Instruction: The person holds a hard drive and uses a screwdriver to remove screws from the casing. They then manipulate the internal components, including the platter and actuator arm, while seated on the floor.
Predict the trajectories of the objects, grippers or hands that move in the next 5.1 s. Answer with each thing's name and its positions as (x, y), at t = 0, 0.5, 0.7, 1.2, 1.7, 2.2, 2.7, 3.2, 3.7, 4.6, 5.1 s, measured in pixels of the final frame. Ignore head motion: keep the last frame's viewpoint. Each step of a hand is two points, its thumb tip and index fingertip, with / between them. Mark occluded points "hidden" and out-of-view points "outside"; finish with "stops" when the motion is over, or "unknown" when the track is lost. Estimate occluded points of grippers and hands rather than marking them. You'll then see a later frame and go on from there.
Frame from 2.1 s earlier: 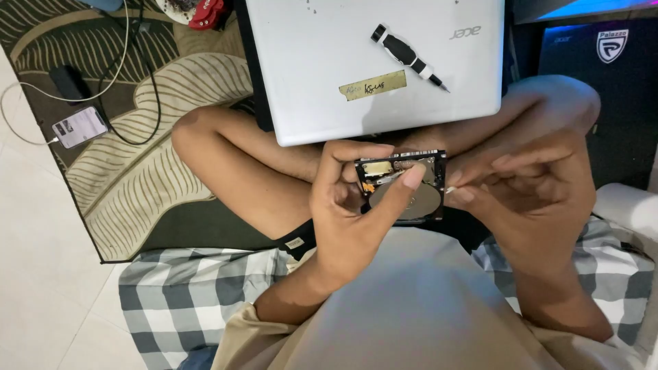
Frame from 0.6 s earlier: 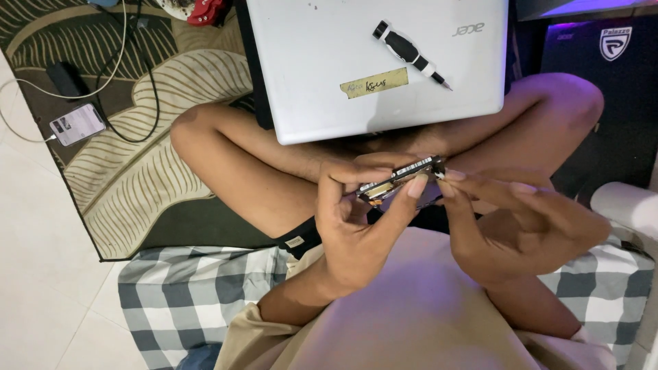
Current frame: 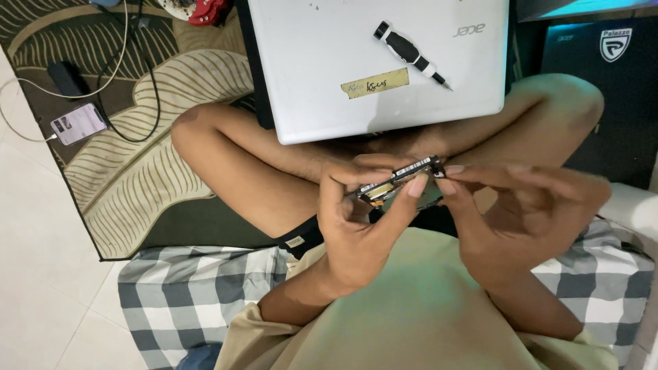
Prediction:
open hard drive: (401, 183) (404, 190) (404, 185) (407, 186) (407, 186) (407, 187) (408, 186) (408, 184) (416, 176) stops
left hand: (417, 187)/(383, 184) (414, 179)/(382, 166) (413, 172)/(382, 157) (424, 176)/(393, 157) (422, 176)/(394, 155) (424, 176)/(394, 155) (415, 172)/(392, 153) (413, 171)/(391, 153) (420, 181)/(403, 107) (415, 165)/(407, 109) (409, 163)/(407, 108)
right hand: (442, 179)/(520, 177) (459, 175)/(446, 168) (451, 168)/(443, 162) (445, 166)/(449, 163) (461, 160)/(449, 162) (466, 160)/(451, 166) (466, 159)/(452, 165) (468, 159)/(448, 161) (445, 166)/(447, 142) stops

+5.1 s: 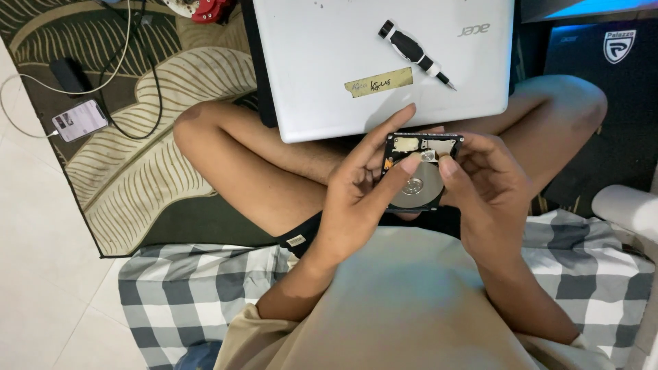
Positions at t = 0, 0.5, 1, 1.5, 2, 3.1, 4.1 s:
open hard drive: (421, 172) (420, 172) (416, 154) (412, 156) (417, 159) (416, 168) (418, 172)
left hand: (413, 163)/(412, 108) (416, 164)/(411, 112) (409, 164)/(402, 123) (405, 157)/(392, 117) (410, 164)/(394, 111) (412, 170)/(402, 146) (416, 173)/(404, 157)
right hand: (446, 163)/(451, 140) (445, 164)/(451, 141) (450, 151)/(464, 130) (439, 147)/(438, 140) (444, 149)/(445, 149) (443, 156)/(444, 153) (446, 155)/(448, 165)

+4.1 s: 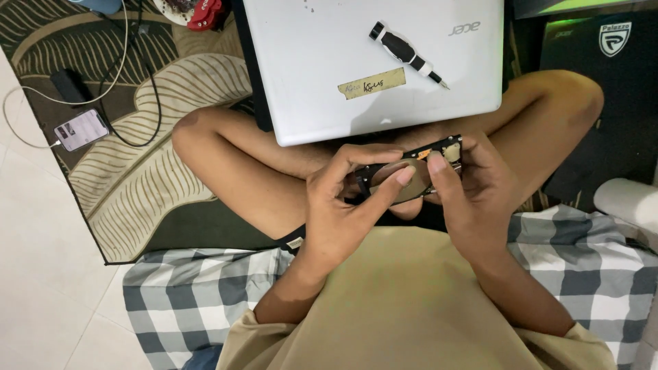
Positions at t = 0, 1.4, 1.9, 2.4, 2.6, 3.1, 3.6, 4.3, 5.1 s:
open hard drive: (409, 173) (395, 165) (390, 165) (387, 161) (381, 165) (377, 166) (377, 161) (382, 162) (382, 163)
left hand: (406, 174)/(393, 159) (390, 160)/(374, 140) (384, 159)/(365, 134) (405, 175)/(377, 132) (406, 169)/(363, 127) (402, 164)/(354, 132) (404, 158)/(357, 126) (408, 170)/(360, 121) (395, 172)/(356, 120)
right hand: (436, 155)/(439, 165) (434, 168)/(429, 134) (426, 174)/(424, 138) (424, 173)/(429, 139) (418, 179)/(420, 143) (428, 181)/(424, 145) (431, 173)/(414, 137) (447, 172)/(433, 136) (439, 179)/(433, 133)

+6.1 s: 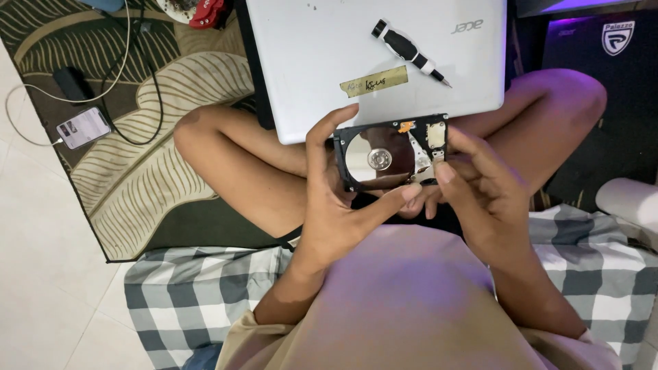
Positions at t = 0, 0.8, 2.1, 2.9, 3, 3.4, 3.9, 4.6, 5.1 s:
open hard drive: (392, 153) (401, 163) (389, 158) (377, 169) (377, 168) (381, 167) (381, 169) (385, 168) (386, 166)
left hand: (413, 188)/(352, 110) (414, 188)/(373, 131) (408, 179)/(358, 127) (402, 165)/(378, 146) (401, 165)/(380, 144) (406, 173)/(377, 143) stops
right hand: (443, 174)/(442, 127) (430, 162)/(445, 156) (435, 176)/(432, 137) (424, 180)/(407, 142) (424, 179)/(408, 143) (428, 181)/(421, 139) (426, 186)/(423, 139) (423, 189)/(432, 140) (419, 189)/(430, 142)

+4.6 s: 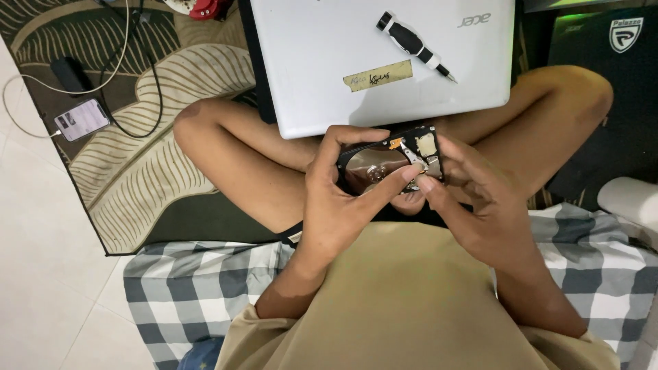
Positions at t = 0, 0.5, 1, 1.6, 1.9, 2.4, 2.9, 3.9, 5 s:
open hard drive: (390, 164) (390, 162) (386, 162) (398, 159) (398, 153) (398, 151) (396, 151) (390, 139) (353, 80)
black and white screwdriver: (414, 45) (414, 45) (414, 45) (414, 45) (414, 45) (414, 45) (414, 45) (414, 45) (405, 21)
left hand: (413, 172)/(383, 140) (412, 169)/(382, 140) (404, 160)/(378, 142) (394, 150)/(373, 140) (400, 143)/(390, 121) (413, 140)/(397, 118) (404, 135)/(390, 125) (368, 133)/(353, 102) (203, 108)/(203, 107)
right hand: (427, 186)/(438, 136) (424, 186)/(435, 138) (422, 182)/(432, 138) (433, 157)/(440, 136) (426, 140)/(426, 118) (428, 135)/(425, 110) (422, 135)/(420, 112) (411, 123)/(414, 98) (367, 51)/(372, 19)

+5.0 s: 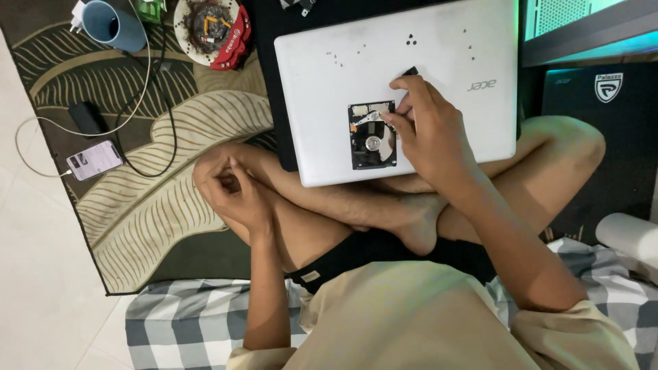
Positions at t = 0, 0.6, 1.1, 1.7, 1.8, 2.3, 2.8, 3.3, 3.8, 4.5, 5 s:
black and white screwdriver: (427, 97) (434, 100) (489, 110) (429, 129) (426, 129) (422, 133) (420, 133) stops
left hand: (229, 160)/(229, 159) (233, 158)/(228, 160) (362, 130)/(357, 111) (389, 112)/(387, 99) (388, 112)/(386, 97) (369, 146)/(370, 109) (372, 142)/(373, 115) (363, 119)/(362, 97) (364, 112)/(364, 97) (366, 109)/(364, 97) (358, 105)/(365, 95)
right hand: (388, 114)/(393, 89) (424, 113)/(441, 90) (475, 102)/(505, 68) (433, 141)/(393, 120) (430, 142)/(391, 120) (429, 143)/(387, 120) (428, 144)/(388, 122) (421, 143)/(387, 125) (422, 142)/(387, 123) (420, 142)/(384, 118) (414, 139)/(383, 118)

